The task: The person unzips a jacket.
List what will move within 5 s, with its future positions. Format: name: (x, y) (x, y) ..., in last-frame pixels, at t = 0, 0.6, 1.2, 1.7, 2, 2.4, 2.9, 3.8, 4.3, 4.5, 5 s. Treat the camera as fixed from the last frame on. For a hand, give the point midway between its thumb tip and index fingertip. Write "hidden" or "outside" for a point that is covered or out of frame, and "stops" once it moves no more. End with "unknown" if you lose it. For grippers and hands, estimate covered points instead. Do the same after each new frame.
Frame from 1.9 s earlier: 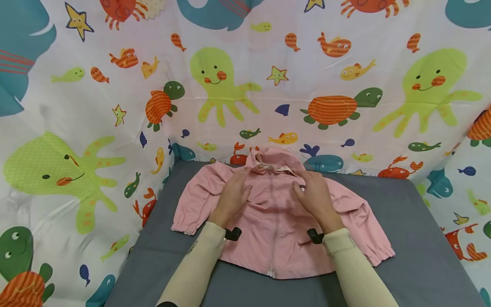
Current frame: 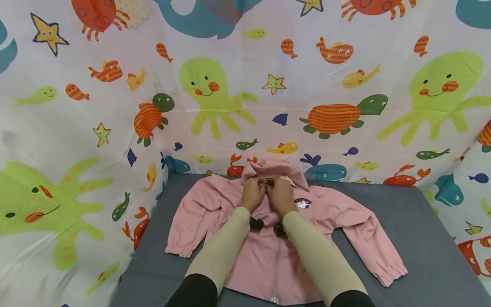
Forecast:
left hand: (267, 182) (267, 180) (262, 162) (256, 137) (256, 127) (250, 118) (248, 128) (237, 157) (239, 199) (242, 213) (248, 244)
right hand: (271, 185) (269, 181) (270, 184) (274, 224) (272, 255) (267, 298) (268, 302) (293, 236) (288, 238) (285, 240) (278, 249)

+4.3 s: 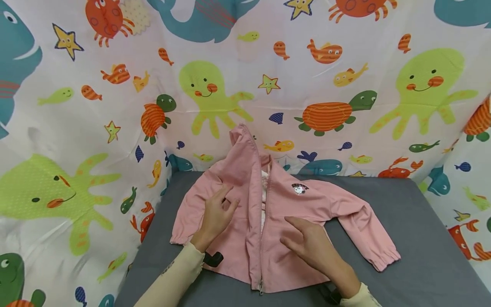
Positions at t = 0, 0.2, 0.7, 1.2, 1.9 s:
left hand: (238, 192) (241, 205) (247, 234) (253, 263) (257, 280)
right hand: (283, 227) (281, 229) (275, 238) (269, 255) (271, 257)

